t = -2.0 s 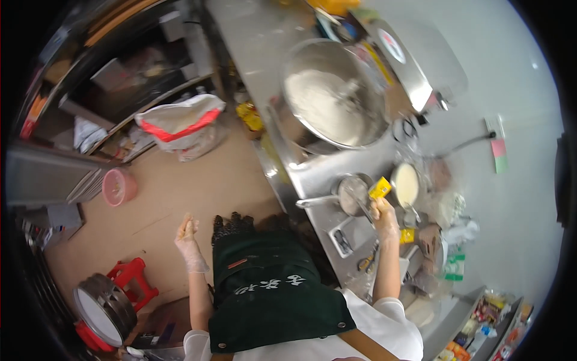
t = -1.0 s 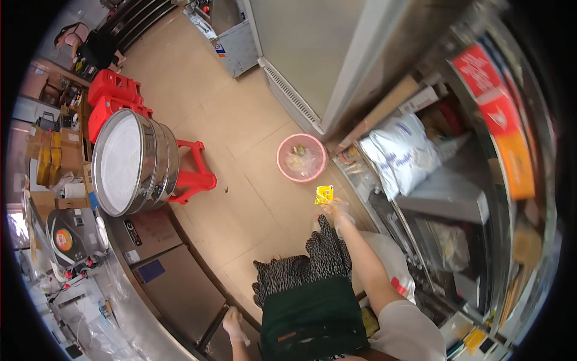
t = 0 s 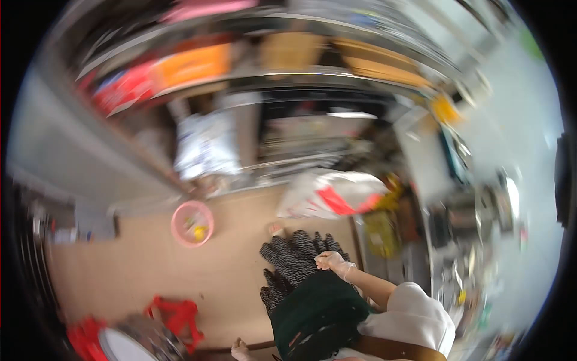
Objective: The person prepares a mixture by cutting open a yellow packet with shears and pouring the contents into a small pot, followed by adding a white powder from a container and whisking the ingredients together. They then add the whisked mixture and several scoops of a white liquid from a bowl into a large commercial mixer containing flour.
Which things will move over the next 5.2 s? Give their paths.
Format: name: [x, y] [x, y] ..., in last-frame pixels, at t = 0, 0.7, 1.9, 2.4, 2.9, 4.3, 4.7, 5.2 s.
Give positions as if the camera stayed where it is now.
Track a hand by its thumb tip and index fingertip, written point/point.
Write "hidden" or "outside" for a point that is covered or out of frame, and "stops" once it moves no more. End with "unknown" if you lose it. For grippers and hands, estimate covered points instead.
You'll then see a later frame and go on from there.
left hand: [238, 341]/[236, 338] [349, 267]/[346, 267] [422, 280]/[429, 270] [422, 281]/[428, 271] [426, 280]/[430, 269] stops
right hand: [316, 258]/[315, 260] [445, 292]/[443, 293] [442, 282]/[448, 276] [443, 288]/[447, 283] [447, 282]/[449, 277] [448, 282]/[451, 279] [452, 278]/[454, 274] [444, 286]/[446, 282]

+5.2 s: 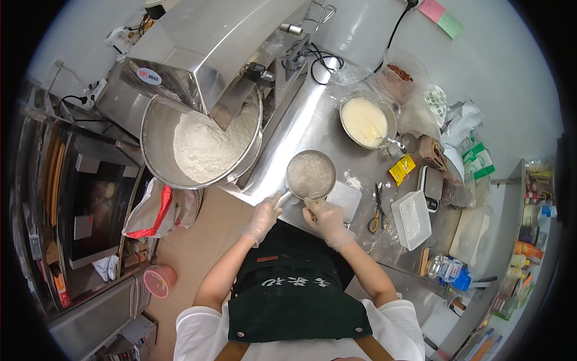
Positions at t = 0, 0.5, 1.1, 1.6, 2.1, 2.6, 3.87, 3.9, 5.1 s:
small wire whisk: [307, 197] [327, 170] [305, 195] [318, 177] [310, 197] [313, 190] [318, 183] [317, 189] [333, 178]
left hand: [280, 212]/[279, 194] [280, 209]/[280, 191] [281, 211]/[280, 194] [280, 210]/[280, 192] [281, 211]/[280, 193] [281, 211]/[280, 193] [281, 210]/[280, 192] [281, 210]/[280, 193] [291, 216]/[294, 212]
right hand: [311, 204]/[310, 196] [328, 180]/[330, 171] [310, 206]/[309, 200] [318, 187]/[319, 174] [309, 208]/[308, 199] [318, 202]/[317, 195] [314, 201]/[314, 195] [315, 202]/[316, 195] [349, 185]/[346, 183]

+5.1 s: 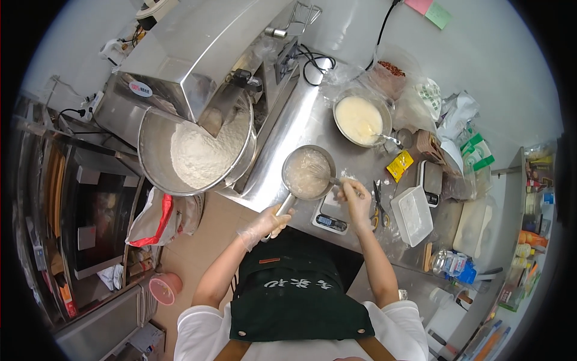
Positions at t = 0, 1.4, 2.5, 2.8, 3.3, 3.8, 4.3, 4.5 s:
small steel saucepan: [307, 174] [304, 183] [297, 184] [301, 187] stops
small wire whisk: [330, 179] [317, 188] [303, 204] [300, 206] [306, 195] [301, 208] [318, 183] [313, 196]
left hand: [289, 218]/[292, 214] [287, 239]/[289, 234] [283, 230]/[286, 226] [286, 229]/[288, 226] [281, 224]/[279, 221] stops
right hand: [346, 185]/[343, 183] [322, 211]/[322, 203] [305, 214]/[304, 208] [301, 217]/[300, 210] [307, 208]/[307, 202] [302, 218]/[303, 214] [328, 189]/[324, 184] [322, 195]/[317, 193]

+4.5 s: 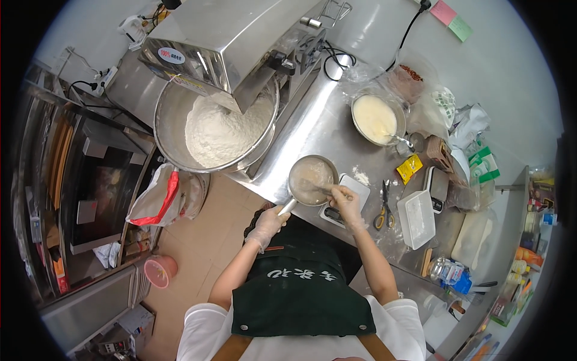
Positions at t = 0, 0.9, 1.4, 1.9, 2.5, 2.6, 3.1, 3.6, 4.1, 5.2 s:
small wire whisk: [323, 189] [316, 187] [314, 200] [326, 185] [316, 200] [307, 193] [322, 193] [319, 176] [328, 179] [340, 189]
right hand: [332, 189]/[327, 187] [315, 200]/[317, 193] [315, 210]/[317, 204] [333, 191]/[331, 187] [319, 213]/[317, 207] [311, 208]/[310, 201] [320, 204]/[322, 199] [319, 189]/[317, 183] [329, 184]/[330, 178] [348, 190]/[349, 186]

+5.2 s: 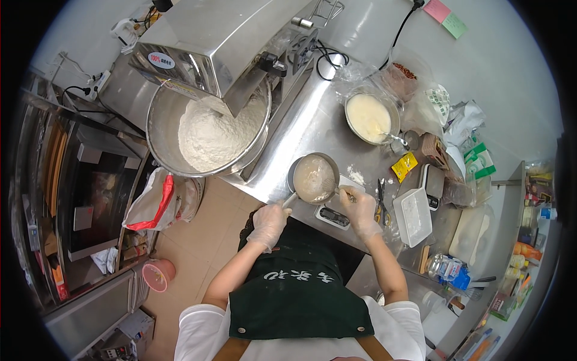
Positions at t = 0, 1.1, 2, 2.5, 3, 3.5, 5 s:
small wire whisk: [335, 190] [333, 195] [321, 190] [304, 191] [318, 191] [328, 186] [320, 185]
right hand: [344, 190]/[344, 186] [339, 206]/[339, 199] [320, 203]/[321, 196] [304, 205]/[304, 200] [315, 201]/[315, 196] [337, 190]/[331, 191] [313, 201]/[315, 197]

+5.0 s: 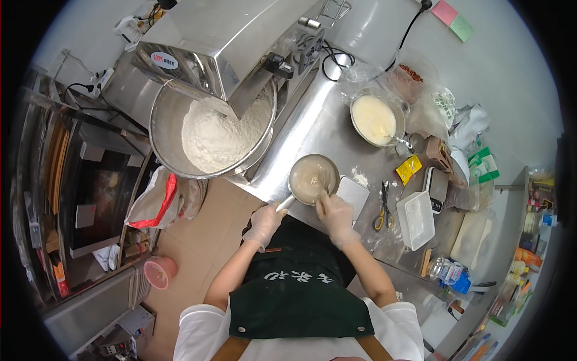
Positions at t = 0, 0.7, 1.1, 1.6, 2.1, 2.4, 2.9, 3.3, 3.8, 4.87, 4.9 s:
small wire whisk: [324, 187] [311, 200] [312, 189] [332, 190] [333, 185] [316, 188] [303, 198] [319, 183] [320, 195] [322, 193] [318, 199]
right hand: [316, 203]/[319, 199] [309, 211]/[309, 204] [311, 201]/[313, 198] [339, 192]/[336, 192] [340, 192]/[340, 187] [316, 198]/[318, 192] [307, 211]/[310, 208] [317, 197]/[320, 193] [333, 197]/[329, 196] [315, 205]/[316, 199] [316, 208]/[316, 202]

